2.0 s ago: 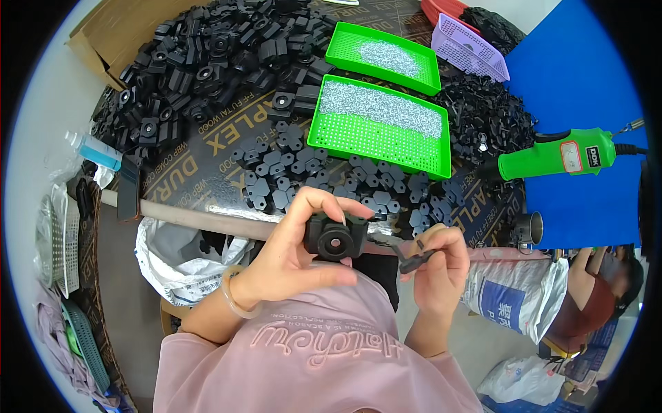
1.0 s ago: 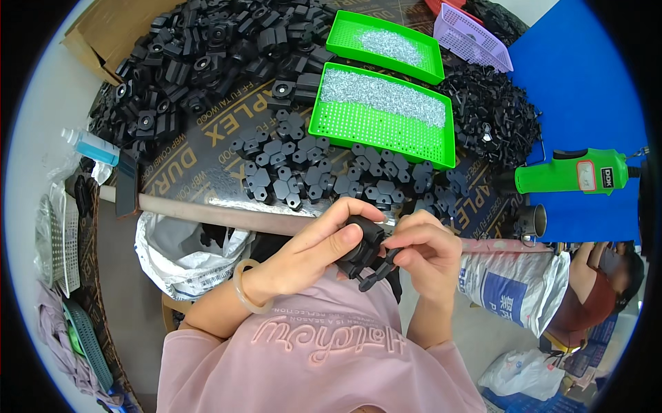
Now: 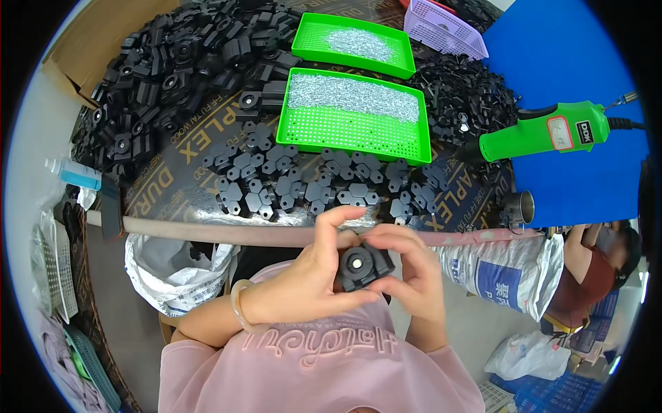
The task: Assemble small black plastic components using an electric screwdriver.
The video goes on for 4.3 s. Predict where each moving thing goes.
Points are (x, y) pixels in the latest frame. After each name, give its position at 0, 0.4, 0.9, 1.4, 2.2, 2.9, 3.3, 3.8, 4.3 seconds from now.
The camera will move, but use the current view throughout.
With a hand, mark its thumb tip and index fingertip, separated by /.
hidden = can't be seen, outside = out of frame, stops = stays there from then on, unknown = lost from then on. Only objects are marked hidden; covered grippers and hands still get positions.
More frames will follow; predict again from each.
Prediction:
green electric screwdriver: (538, 135) (538, 135) (538, 135) (538, 135) (540, 137) (554, 120) (531, 111) (502, 112) (499, 110)
black plastic housing block: (363, 266) (454, 215) (455, 217) (405, 259) hidden hidden hidden hidden hidden
left hand: (372, 298)/(362, 209) (308, 227)/(300, 187) (340, 205)/(338, 183) (383, 272)/(405, 234) (187, 199)/(166, 165) (430, 188)/(435, 170) (419, 206)/(417, 180) (370, 163)/(368, 162) (388, 164)/(388, 162)
right hand: (366, 291)/(371, 244) (459, 216)/(460, 199) (465, 229)/(470, 200) (406, 299)/(419, 240) (557, 151)/(558, 102) (575, 149)/(552, 91) (545, 130)/(508, 84) (473, 105)/(470, 98) (476, 100)/(470, 94)

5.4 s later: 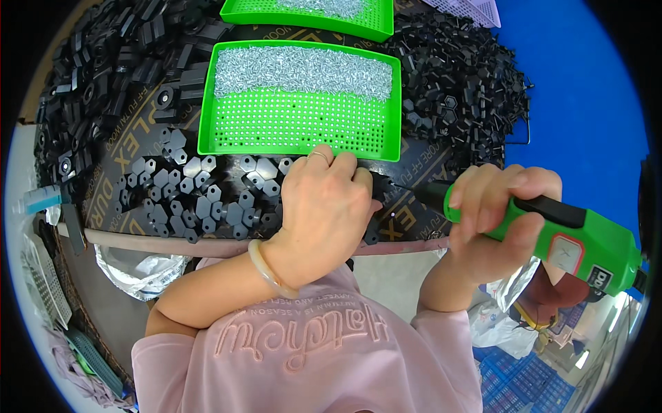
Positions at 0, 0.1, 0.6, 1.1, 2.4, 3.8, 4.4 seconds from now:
green electric screwdriver: (540, 232) (536, 229) (511, 219) (520, 138) (501, 124) (506, 234) (515, 239)
right hand: (545, 231)/(517, 181) (526, 220)/(513, 171) (443, 195)/(471, 182) (468, 88)/(478, 83) (451, 80)/(457, 72) (426, 214)/(458, 189) (430, 226)/(456, 178)

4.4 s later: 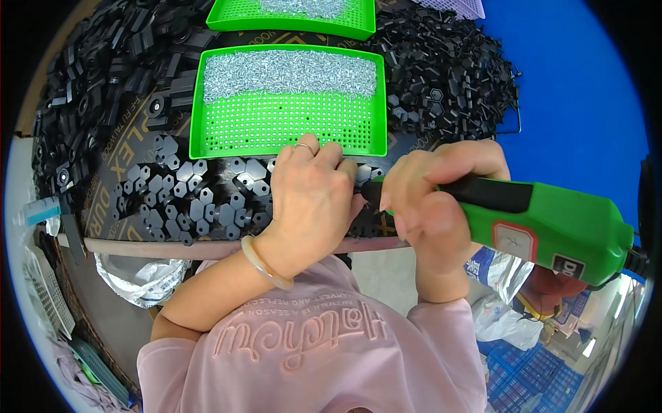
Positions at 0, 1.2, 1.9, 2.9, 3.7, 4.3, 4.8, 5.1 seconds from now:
green electric screwdriver: (501, 221) (527, 138) (475, 120) (504, 246) (531, 201) (472, 112) (540, 261) (508, 263)
left hand: (348, 200)/(343, 182) (353, 239)/(353, 212) (352, 224)/(354, 191) (354, 220)/(364, 191) (353, 220)/(363, 193) (354, 221)/(363, 194) (354, 217)/(362, 191) (354, 213)/(362, 191)
right hand: (409, 213)/(435, 163) (488, 114)/(498, 74) (414, 87)/(432, 70) (452, 221)/(470, 201) (479, 153)/(499, 118) (411, 80)/(434, 68) (522, 266)/(525, 184) (456, 268)/(489, 198)

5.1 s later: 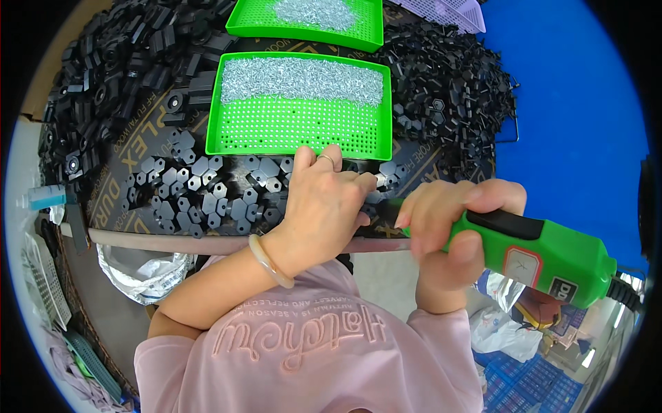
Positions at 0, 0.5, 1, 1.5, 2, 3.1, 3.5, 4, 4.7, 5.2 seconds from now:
green electric screwdriver: (505, 246) (542, 197) (469, 145) (547, 245) (492, 251) (527, 260) (511, 162) (470, 134) (512, 180) (474, 182)
left hand: (360, 214)/(369, 193) (362, 222)/(369, 192) (355, 226)/(369, 195) (354, 222)/(369, 193) (356, 216)/(358, 199) (365, 228)/(375, 197) (340, 211)/(336, 176) (341, 198)/(345, 167) stops
right hand: (458, 249)/(485, 190) (521, 174)/(516, 133) (408, 119)/(431, 104) (528, 245)/(531, 195) (417, 247)/(447, 197) (495, 266)/(510, 215) (480, 139)/(491, 96) (416, 105)/(432, 88) (490, 171)/(491, 122) (412, 174)/(444, 144)

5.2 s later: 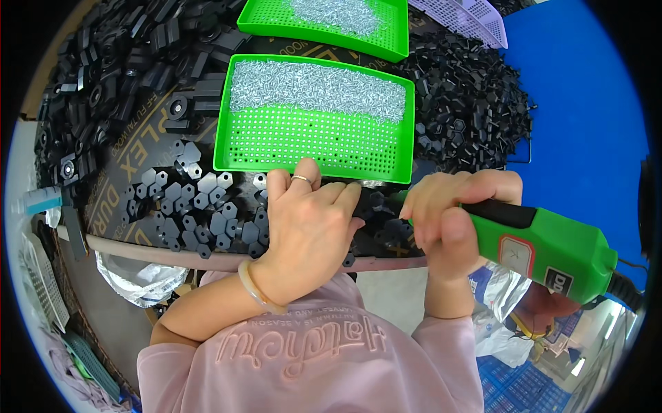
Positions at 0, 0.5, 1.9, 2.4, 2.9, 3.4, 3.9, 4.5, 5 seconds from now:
green electric screwdriver: (504, 237) (502, 221) (496, 270) (475, 262) (551, 228) (507, 160) (545, 217) (500, 284) (493, 264)
left hand: (354, 224)/(359, 191) (354, 224)/(357, 194) (347, 219)/(353, 196) (358, 215)/(355, 202) (367, 248)/(372, 205) (339, 249)/(356, 210) (344, 231)/(349, 217) (347, 240)/(361, 203) (348, 240)/(359, 206)
right hand: (447, 224)/(478, 190) (453, 215)/(473, 172) (424, 268)/(452, 202) (382, 255)/(416, 218) (548, 212)/(549, 161) (467, 118)/(481, 108) (533, 186)/(541, 152) (450, 269)/(476, 227) (434, 242)/(457, 222)

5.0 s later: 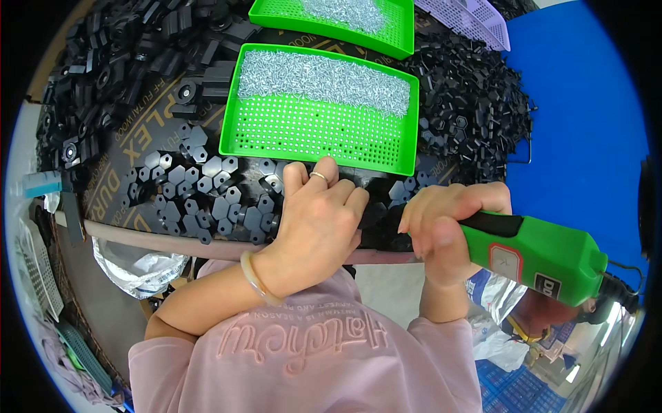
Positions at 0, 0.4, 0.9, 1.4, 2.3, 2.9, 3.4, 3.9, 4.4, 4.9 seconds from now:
green electric screwdriver: (496, 246) (537, 202) (505, 150) (502, 281) (533, 282) (515, 165) (492, 164) (510, 177) (504, 259) (472, 247)
left hand: (349, 231)/(361, 196) (349, 235)/(362, 194) (354, 238)/(363, 200) (354, 229)/(353, 209) (356, 247)/(358, 201) (313, 193)/(335, 178) (328, 221)/(334, 183) (336, 219)/(340, 181) (334, 220)/(341, 184) (337, 219)/(340, 188)
right hand: (439, 222)/(459, 206) (504, 165)/(519, 134) (467, 113)/(479, 98) (416, 287)/(461, 234) (518, 313)/(530, 219) (481, 127)/(493, 110) (445, 125)/(463, 110) (467, 139)/(486, 120) (473, 253)/(483, 197) (403, 224)/(440, 195)

